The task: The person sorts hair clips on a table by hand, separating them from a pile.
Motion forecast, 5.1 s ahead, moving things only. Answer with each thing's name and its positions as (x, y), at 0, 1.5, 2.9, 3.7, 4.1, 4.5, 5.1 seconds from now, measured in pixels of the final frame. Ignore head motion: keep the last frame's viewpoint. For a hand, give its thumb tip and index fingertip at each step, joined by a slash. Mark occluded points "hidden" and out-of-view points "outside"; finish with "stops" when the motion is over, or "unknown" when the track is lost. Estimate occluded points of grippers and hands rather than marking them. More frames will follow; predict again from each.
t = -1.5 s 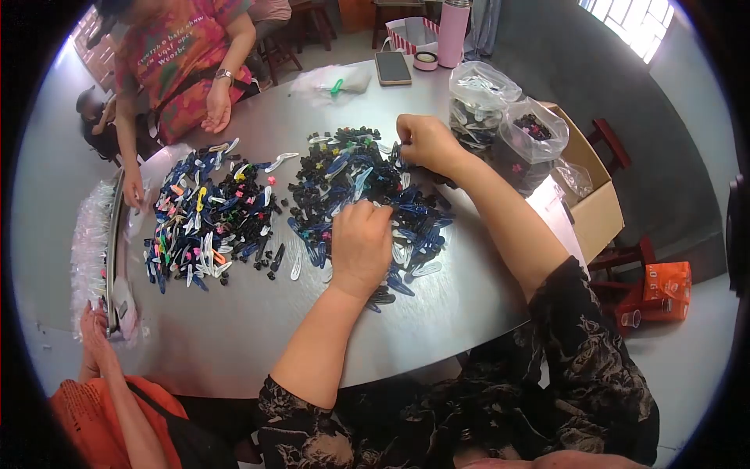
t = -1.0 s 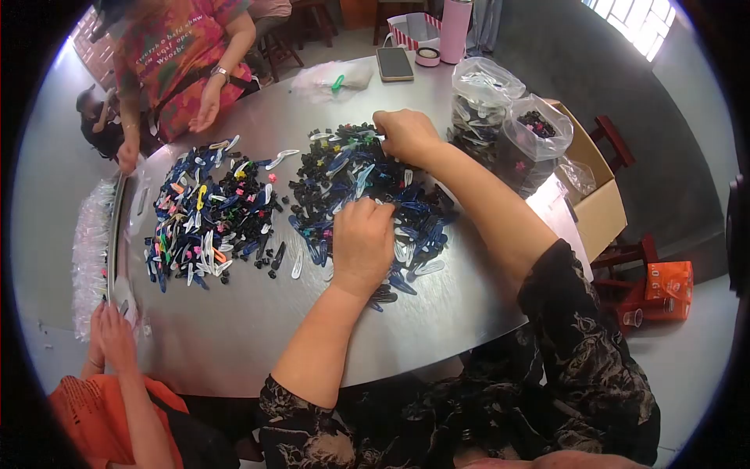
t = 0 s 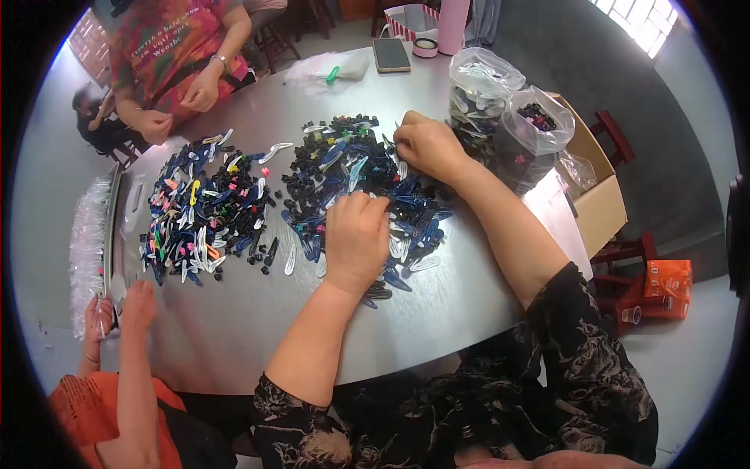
black snap hair clip: (388, 142) (454, 133) stops
white snap hair clip: (402, 169) (424, 144) hidden hidden hidden hidden hidden
dark snap hair clip: hidden hidden hidden hidden (398, 143) (393, 147) (389, 160)
right hand: (401, 148)/(399, 142) (422, 129)/(424, 127) (412, 126)/(413, 124) (393, 155)/(388, 146) (395, 146)/(395, 140) (392, 144)/(390, 141) (393, 170)/(393, 166)

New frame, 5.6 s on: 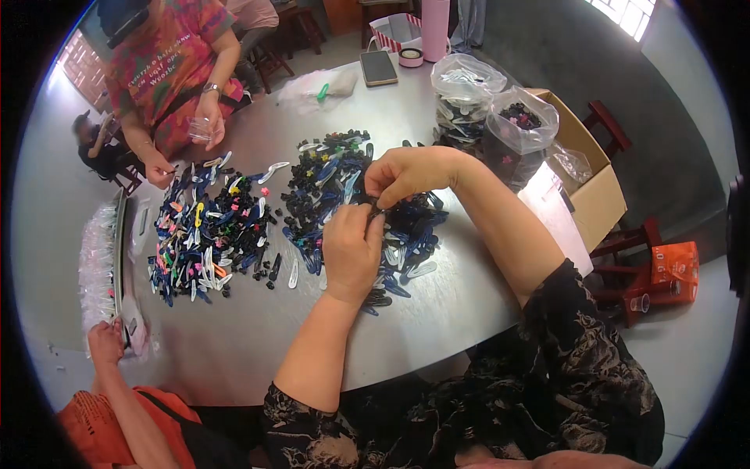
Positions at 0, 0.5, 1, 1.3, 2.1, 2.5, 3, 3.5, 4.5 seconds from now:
dark snap hair clip: (371, 202) (374, 199) (447, 39) (466, 38) hidden hidden hidden hidden hidden
dark snap hair clip: hidden hidden hidden hidden hidden hidden hidden (421, 173) (459, 67)
right hand: (379, 210)/(377, 205) (384, 204)/(373, 194) (454, 54)/(448, 47) (477, 47)/(473, 47) (474, 80)/(470, 72) (442, 167)/(444, 162) (412, 181)/(417, 173) (428, 179)/(424, 171) (467, 71)/(470, 66)

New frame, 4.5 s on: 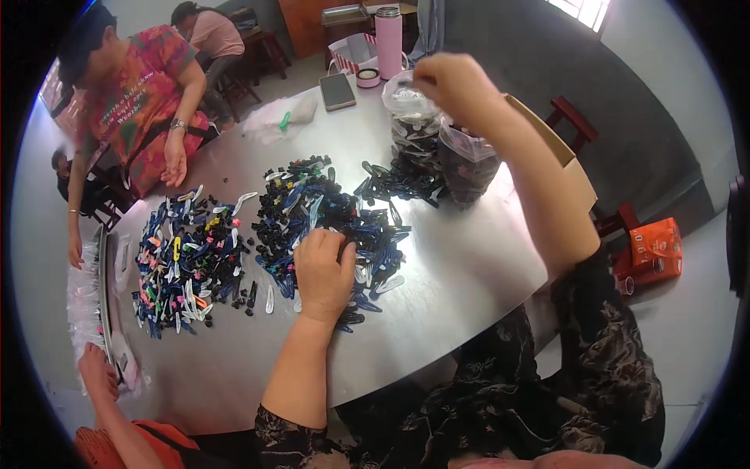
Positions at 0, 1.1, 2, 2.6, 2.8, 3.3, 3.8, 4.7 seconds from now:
blue snap hair clip: hidden (393, 210) (374, 195) (413, 91) stops
right hand: (414, 88)/(417, 82) (394, 207)/(395, 196) (384, 199)/(384, 191) (421, 87)/(420, 79) (401, 180)/(401, 171) (408, 219)/(402, 210) (387, 237)/(381, 232) (372, 195)/(375, 190)

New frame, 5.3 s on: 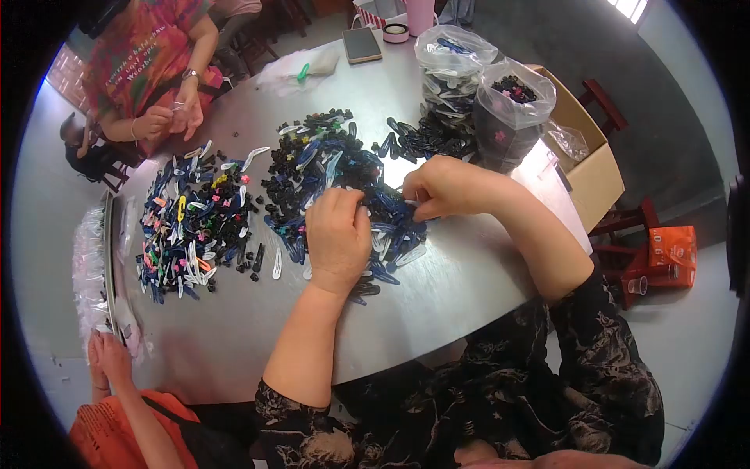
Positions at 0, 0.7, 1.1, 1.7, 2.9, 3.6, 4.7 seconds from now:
white snap hair clip: hidden (428, 208) (417, 193) (435, 116) hidden hidden hidden
blue snap hair clip: hidden hidden hidden (433, 223) (420, 216) (420, 213) (416, 192)
right hand: (421, 216)/(417, 204) (421, 199)/(409, 194) (420, 202)/(409, 198) (447, 105)/(432, 96) (435, 224)/(420, 210) (437, 217)/(426, 207) (425, 198)/(422, 187)

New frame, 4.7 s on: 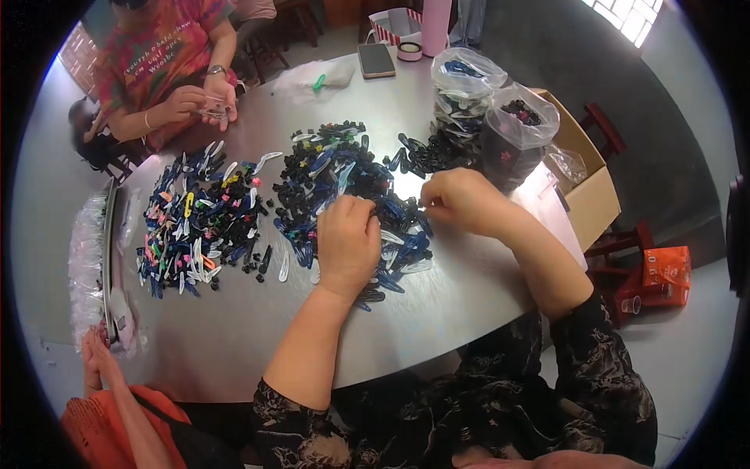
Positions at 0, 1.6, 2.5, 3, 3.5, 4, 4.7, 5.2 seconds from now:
blue snap hair clip: (424, 205) (458, 66) hidden hidden hidden hidden hidden hidden
blue snap hair clip: hidden hidden hidden (417, 245) (435, 239) (460, 169) hidden hidden
right hand: (432, 211)/(430, 200) (469, 76)/(466, 69) (447, 212)/(444, 203) (429, 250)/(420, 242) (442, 237)/(425, 230) (467, 168)/(458, 155) (459, 149)/(455, 139) (430, 245)/(433, 238)

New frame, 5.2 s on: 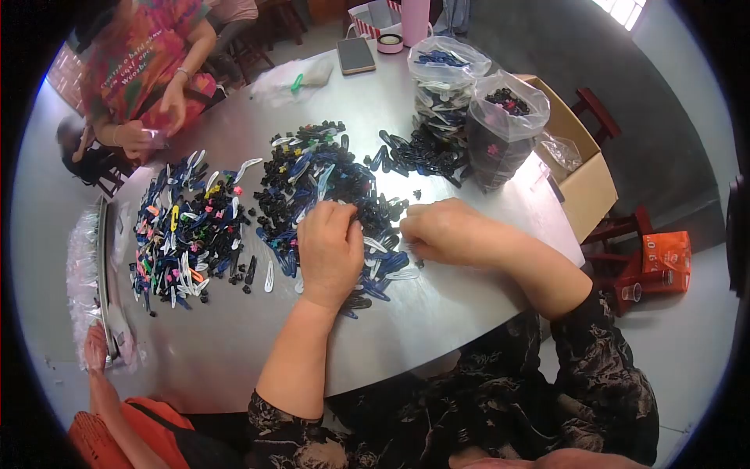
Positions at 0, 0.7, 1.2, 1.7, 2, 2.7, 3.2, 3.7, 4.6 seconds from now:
right hand: (415, 248)/(418, 240) (427, 230)/(426, 225) (458, 58)/(460, 50) (381, 250)/(382, 239) (388, 237)/(384, 229) (410, 169)/(413, 159) (432, 115)/(433, 102) (389, 243)/(381, 235) (405, 223)/(397, 217)

